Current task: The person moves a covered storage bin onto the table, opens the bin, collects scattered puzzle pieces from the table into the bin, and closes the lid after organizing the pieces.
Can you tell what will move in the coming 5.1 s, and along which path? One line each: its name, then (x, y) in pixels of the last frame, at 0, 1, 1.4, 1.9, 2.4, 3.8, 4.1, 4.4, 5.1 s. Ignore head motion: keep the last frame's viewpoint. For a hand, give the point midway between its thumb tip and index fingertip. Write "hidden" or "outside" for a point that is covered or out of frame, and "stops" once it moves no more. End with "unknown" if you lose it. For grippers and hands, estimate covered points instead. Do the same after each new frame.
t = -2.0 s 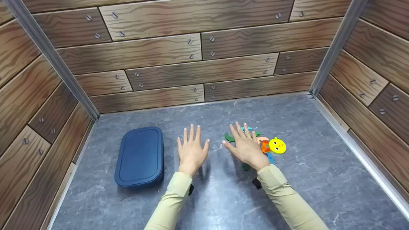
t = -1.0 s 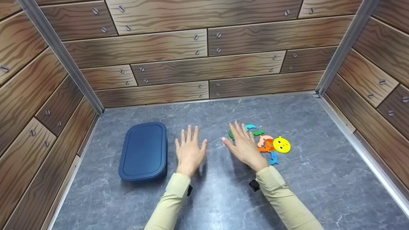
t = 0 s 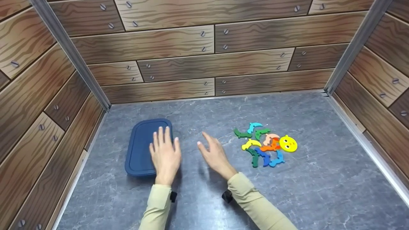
dark blue plastic lid: (149, 146) (149, 146) (149, 146) (150, 147) (150, 146) (158, 147) (160, 146) (162, 146) (167, 147)
dark blue plastic storage bin: (150, 151) (150, 151) (150, 151) (151, 152) (151, 151) (159, 152) (162, 152) (163, 151) (169, 152)
left hand: (179, 135) (141, 146) (134, 151) (137, 155) (137, 155) (145, 156) (147, 156) (149, 156) (153, 157)
right hand: (206, 139) (183, 149) (178, 152) (177, 153) (178, 155) (187, 154) (189, 154) (191, 154) (196, 155)

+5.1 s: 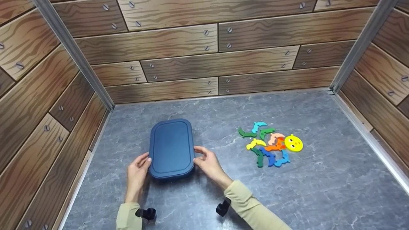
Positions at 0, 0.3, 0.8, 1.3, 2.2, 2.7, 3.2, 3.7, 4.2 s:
dark blue plastic lid: (172, 148) (174, 147) (177, 148) (182, 148) (188, 148) (191, 148) (195, 149) (198, 149) (201, 149)
dark blue plastic storage bin: (173, 153) (176, 152) (179, 153) (182, 153) (188, 154) (191, 153) (195, 154) (199, 154) (202, 154)
left hand: (157, 157) (160, 158) (162, 158) (167, 157) (173, 157) (175, 157) (179, 157) (182, 157) (185, 157)
right hand: (201, 155) (203, 155) (206, 156) (211, 156) (217, 157) (220, 157) (224, 157) (228, 158) (230, 158)

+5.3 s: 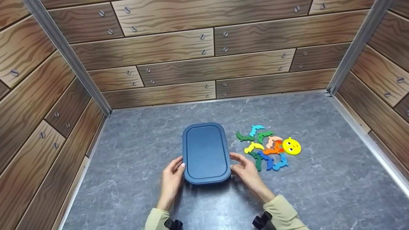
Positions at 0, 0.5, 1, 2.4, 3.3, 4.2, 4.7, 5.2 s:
left hand: (190, 161) (192, 161) (193, 161) (193, 161) (198, 162) (206, 174) stops
right hand: (235, 161) (238, 161) (238, 161) (239, 161) (244, 161) (239, 168) (236, 169) (235, 170)

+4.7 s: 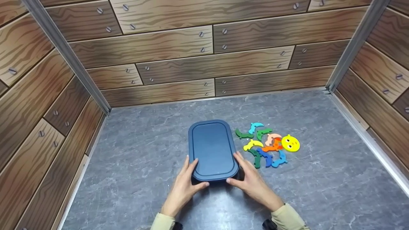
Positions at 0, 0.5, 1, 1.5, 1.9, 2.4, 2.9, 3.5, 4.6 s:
left hand: (209, 172) (209, 170) (208, 171) (208, 172) (208, 171) (206, 167) (199, 165) (198, 164) unknown
right hand: (235, 167) (234, 167) (234, 167) (233, 167) (233, 167) (236, 164) (237, 164) (237, 163) (240, 159)

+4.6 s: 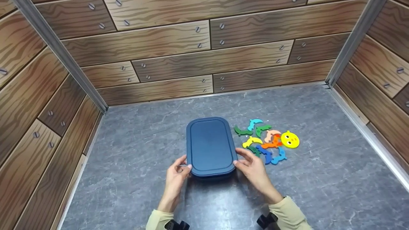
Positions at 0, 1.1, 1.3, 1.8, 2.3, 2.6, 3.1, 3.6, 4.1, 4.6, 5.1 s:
dark blue plastic lid: (211, 146) (209, 144) (207, 144) (200, 143) (192, 144) (186, 143) (179, 144) (172, 145) (165, 146) (157, 148) (155, 151)
right hand: (240, 157) (238, 157) (237, 157) (229, 155) (222, 155) (216, 155) (209, 156) (202, 156) (195, 159) (186, 163) (182, 166)

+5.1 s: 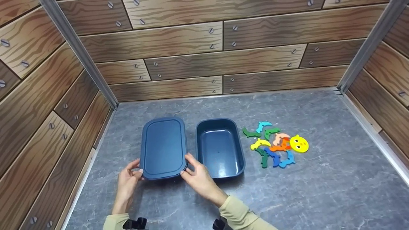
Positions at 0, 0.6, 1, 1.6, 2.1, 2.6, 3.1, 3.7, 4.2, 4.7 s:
dark blue plastic lid: (164, 148) (164, 150) (166, 151) (167, 154) stops
left hand: (149, 166) (149, 168) (151, 168) (153, 169) (152, 170) (156, 174) (157, 176) (166, 169) (179, 163) (195, 157)
right hand: (190, 164) (186, 170) (187, 171) (187, 172) (187, 173) (187, 174) (187, 175) (182, 175) (189, 171) (206, 163)

